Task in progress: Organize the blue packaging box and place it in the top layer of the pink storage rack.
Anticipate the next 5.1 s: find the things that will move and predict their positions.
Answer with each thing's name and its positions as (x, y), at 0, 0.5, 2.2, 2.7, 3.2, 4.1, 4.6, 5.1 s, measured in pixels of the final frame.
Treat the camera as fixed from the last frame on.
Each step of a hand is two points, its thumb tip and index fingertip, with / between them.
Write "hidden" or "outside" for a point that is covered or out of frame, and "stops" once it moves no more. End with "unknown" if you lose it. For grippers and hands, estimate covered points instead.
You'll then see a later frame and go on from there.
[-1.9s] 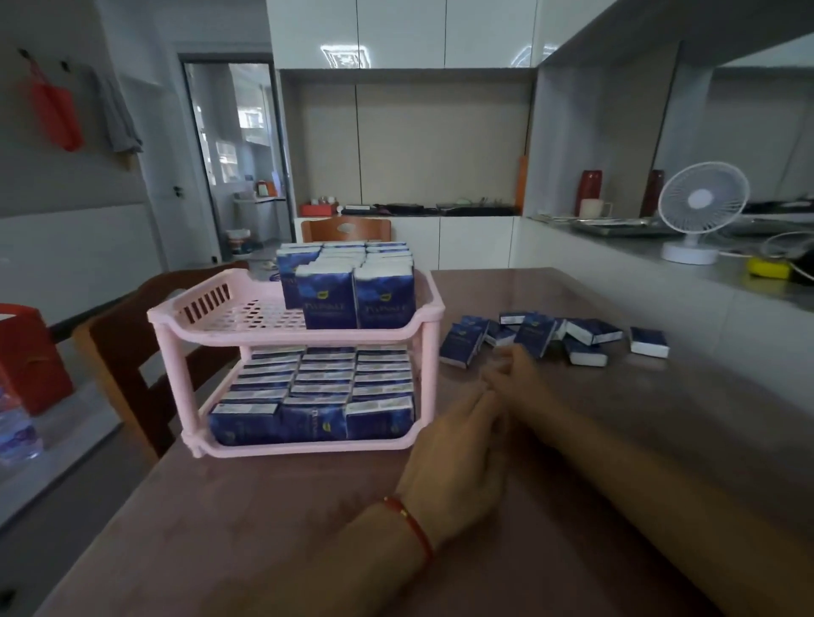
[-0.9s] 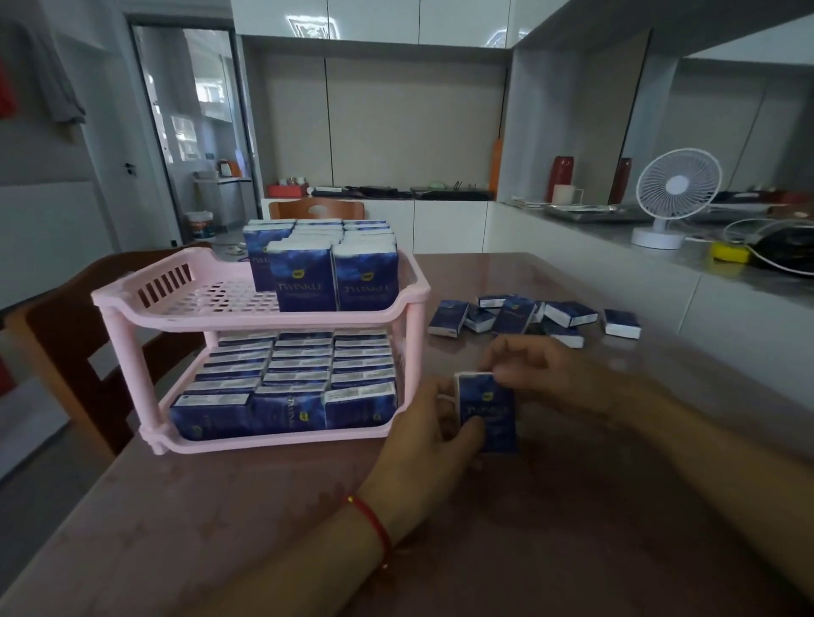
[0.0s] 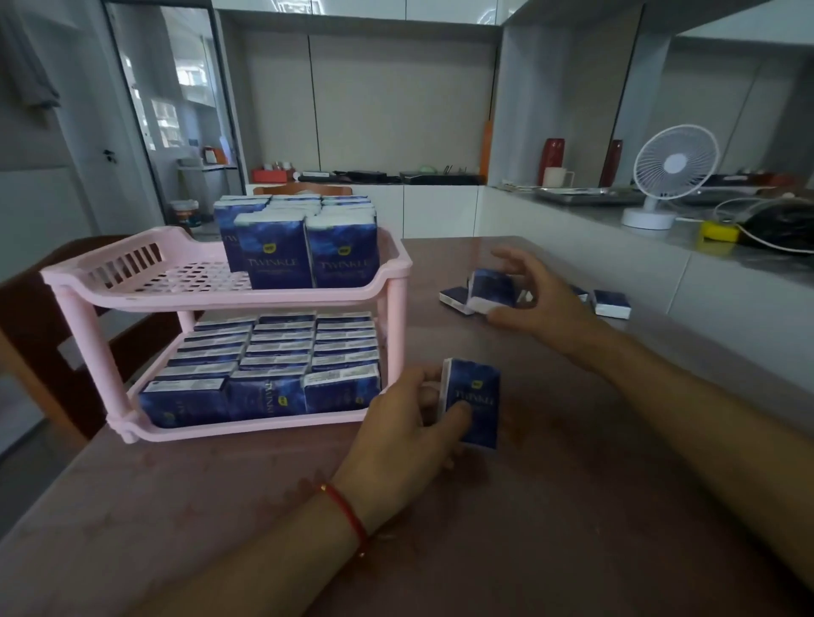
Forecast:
blue tissue pack: (471, 402) (463, 420) hidden hidden hidden hidden hidden hidden
blue tissue pack: (491, 291) (488, 397) (224, 247) (233, 241) (230, 241) (226, 248) stops
blue tissue pack: (577, 294) (577, 294) (577, 294) (577, 294) (577, 294) (577, 294) (549, 297) (552, 324)
left hand: (463, 404)/(459, 375) (478, 394)/(460, 382) (225, 271)/(219, 210) (245, 276)/(232, 236) (231, 286)/(236, 252) (521, 398)/(535, 374) (505, 405)/(518, 370) (528, 374)/(499, 331)
right hand: (484, 314)/(493, 251) (486, 444)/(464, 353) unknown

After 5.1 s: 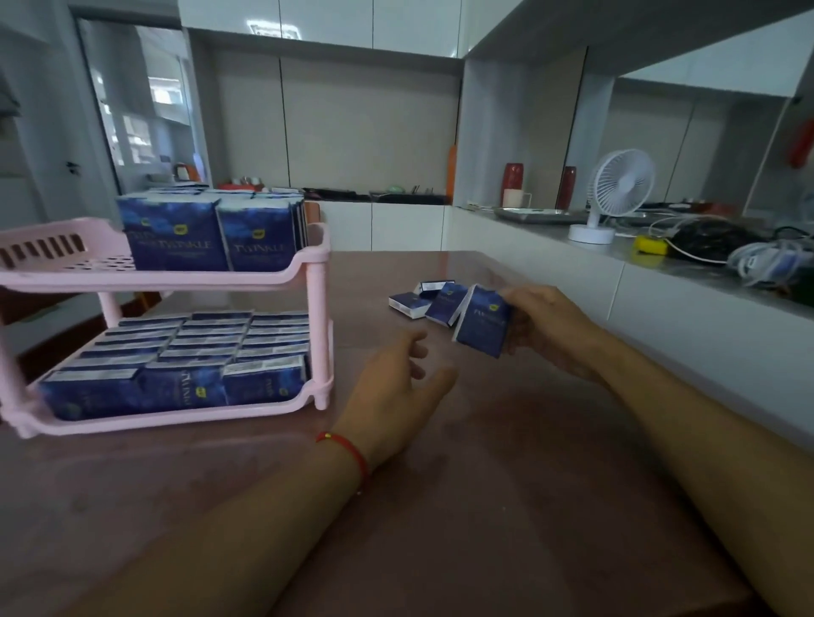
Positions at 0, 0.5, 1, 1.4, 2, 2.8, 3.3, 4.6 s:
blue tissue pack: (483, 321) (428, 364) (421, 360) (419, 354) (408, 336) (86, 165) (118, 196) hidden
blue tissue pack: (490, 318) (490, 318) (488, 343) (461, 364) (424, 370) (87, 224) (116, 237) (116, 231)
left hand: (452, 365)/(429, 325) (436, 379)/(431, 353) (430, 375)/(419, 342) (425, 392)/(425, 322) (427, 376)/(414, 327) (85, 236)/(79, 176) (112, 255)/(124, 213) (163, 298)/(164, 247)
right hand: (500, 294)/(485, 314) (489, 342)/(496, 316) (490, 358)/(480, 335) (457, 333)/(463, 346) (413, 349)/(410, 326) (343, 308)/(327, 303) (337, 307)/(323, 297) (358, 313)/(362, 290)

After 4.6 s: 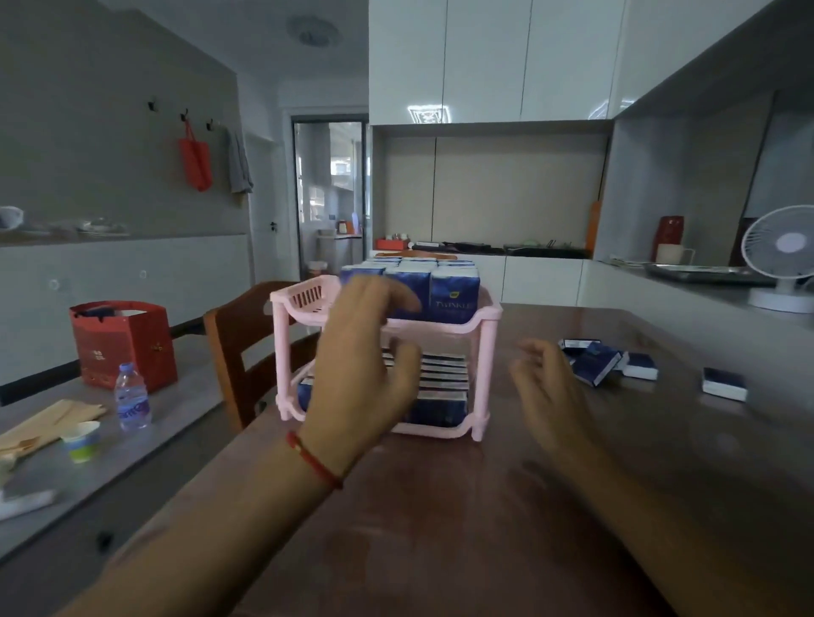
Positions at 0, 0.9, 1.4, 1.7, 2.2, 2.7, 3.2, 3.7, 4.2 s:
blue tissue pack: (725, 383) (708, 377) (699, 392) (641, 385) (586, 404) (578, 400) (572, 395) (566, 372) (340, 262)
blue tissue pack: hidden (623, 361) (623, 361) (623, 361) (623, 361) (614, 361) (599, 387) (595, 377) (347, 308)
left hand: (407, 339)/(415, 307) (618, 457)/(631, 414) (605, 456)/(616, 415) (612, 428)/(590, 391) (572, 420)/(566, 393) (568, 416)/(570, 394) (564, 424)/(565, 394) (588, 395)/(562, 364) (335, 335)/(366, 266)
right hand: (515, 362)/(518, 343) (690, 394)/(694, 387) (695, 390)/(690, 384) (644, 357)/(635, 372) (600, 368)/(623, 340) (604, 370)/(617, 356) (598, 364)/(590, 356) (580, 351)/(575, 335) (447, 339)/(448, 314)

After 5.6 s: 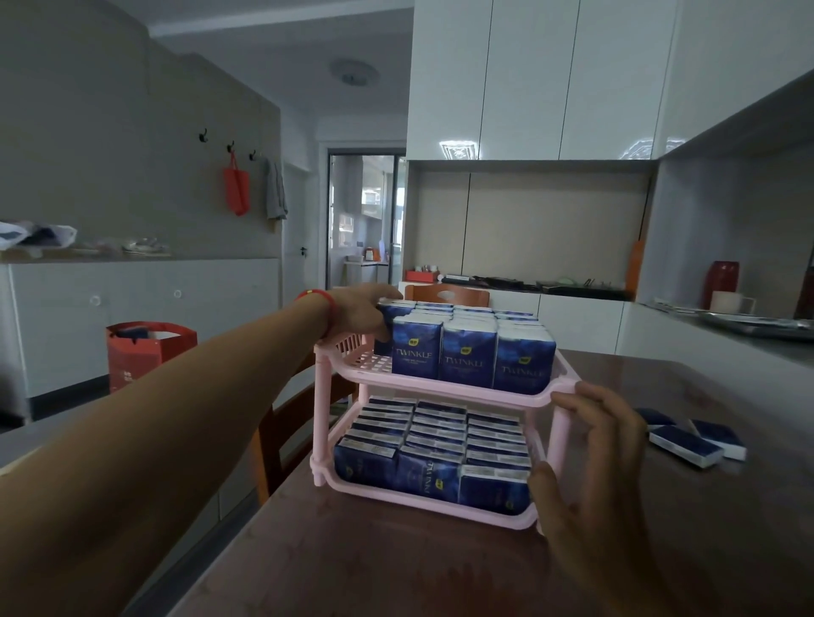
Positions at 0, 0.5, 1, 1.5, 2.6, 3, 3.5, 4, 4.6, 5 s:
blue tissue pack: (686, 445) (686, 445) (686, 445) (687, 458) (705, 525) (693, 521) (692, 537) (699, 537) (613, 529) (342, 323)
blue tissue pack: (720, 439) (720, 439) (720, 439) (720, 439) (705, 442) (707, 458) (723, 529) (683, 548) (570, 551) (362, 342)
left hand: (391, 339)/(406, 309) (391, 311)/(394, 287) (676, 557)/(681, 521) (670, 562)/(674, 519) (667, 526)/(664, 511) (661, 520)/(657, 509) (673, 531)/(669, 509) (685, 573)/(656, 509) (575, 552)/(573, 488) (352, 340)/(362, 300)
right hand: (543, 460)/(555, 401) (589, 442)/(610, 414) (689, 471)/(706, 463) (687, 466)/(702, 457) (698, 458)/(718, 452) (698, 460)/(697, 448) (749, 488)/(727, 509) (719, 495)/(691, 474) (643, 535)/(608, 493) (573, 453)/(566, 416)

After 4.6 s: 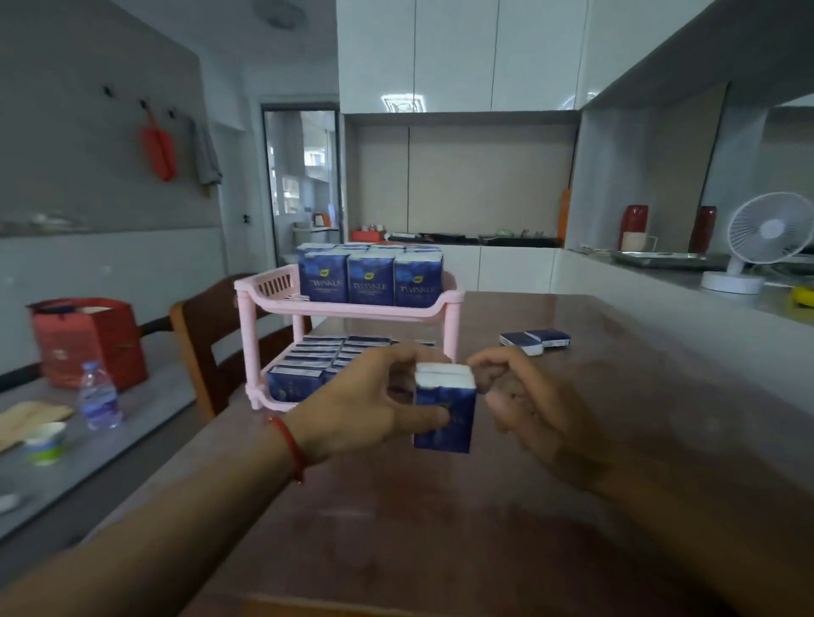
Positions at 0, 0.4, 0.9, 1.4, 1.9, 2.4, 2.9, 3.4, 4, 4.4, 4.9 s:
blue tissue pack: (444, 370) (247, 248) (292, 236) hidden hidden hidden hidden hidden hidden hidden hidden
blue tissue pack: (444, 413) (263, 265) (293, 266) (300, 273) stops
blue tissue pack: (520, 342) (520, 342) (520, 342) (520, 342) (520, 342) (520, 342) (520, 342) (509, 340) (517, 387) (498, 382) (495, 375)
left hand: (446, 412)/(449, 370) (256, 265)/(265, 232) (289, 266)/(295, 240) (294, 288)/(306, 238) (287, 288)/(294, 236) (271, 253)/(268, 216) (531, 428)/(540, 412) (517, 425)/(523, 403) (543, 418)/(521, 356) (523, 407)/(515, 382) (513, 399)/(508, 384)
right hand: (489, 389)/(472, 368) (446, 342)/(443, 315) (443, 363)/(456, 318) (437, 372)/(451, 314) (440, 363)/(453, 313) (456, 350)/(464, 312) (533, 377)/(549, 379) (522, 356)/(521, 340) (545, 366)/(548, 384) (560, 361)/(560, 353) (526, 354)/(536, 346)

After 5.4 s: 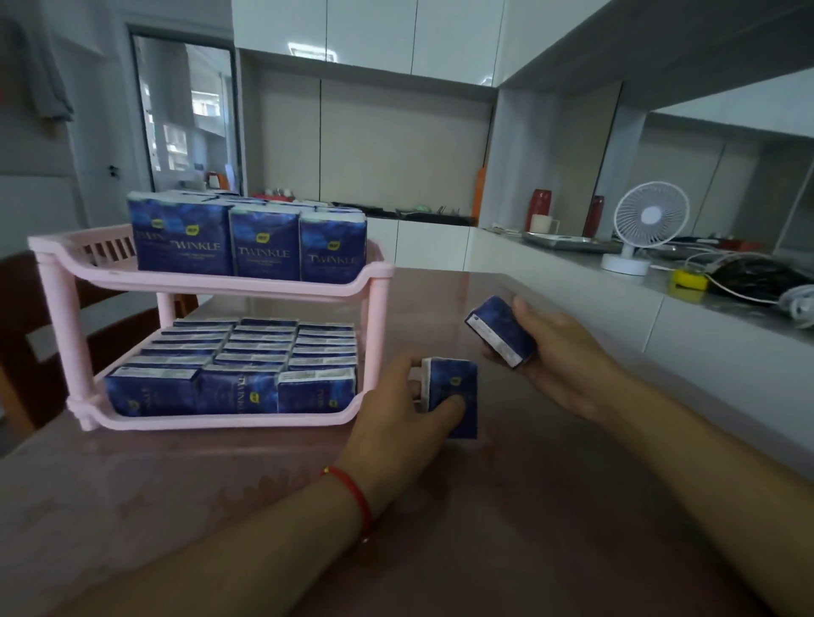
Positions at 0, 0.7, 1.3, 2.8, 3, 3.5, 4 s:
blue tissue pack: (450, 397) (480, 422) (510, 427) (266, 468) (57, 227) (48, 131) (94, 153)
blue tissue pack: (501, 331) (500, 362) (491, 434) (283, 489) (106, 320) (78, 204) (113, 217)
left hand: (460, 400)/(443, 363) (434, 383)/(434, 369) (455, 437)/(432, 368) (273, 467)/(286, 393) (121, 325)/(145, 246) (97, 205)/(119, 167) (113, 221)/(144, 182)
right hand: (510, 306)/(485, 318) (498, 376)/(485, 345) (474, 399)/(457, 365) (381, 447)/(380, 448) (313, 472)/(313, 469) (297, 463)/(298, 474) (289, 465)/(288, 479)

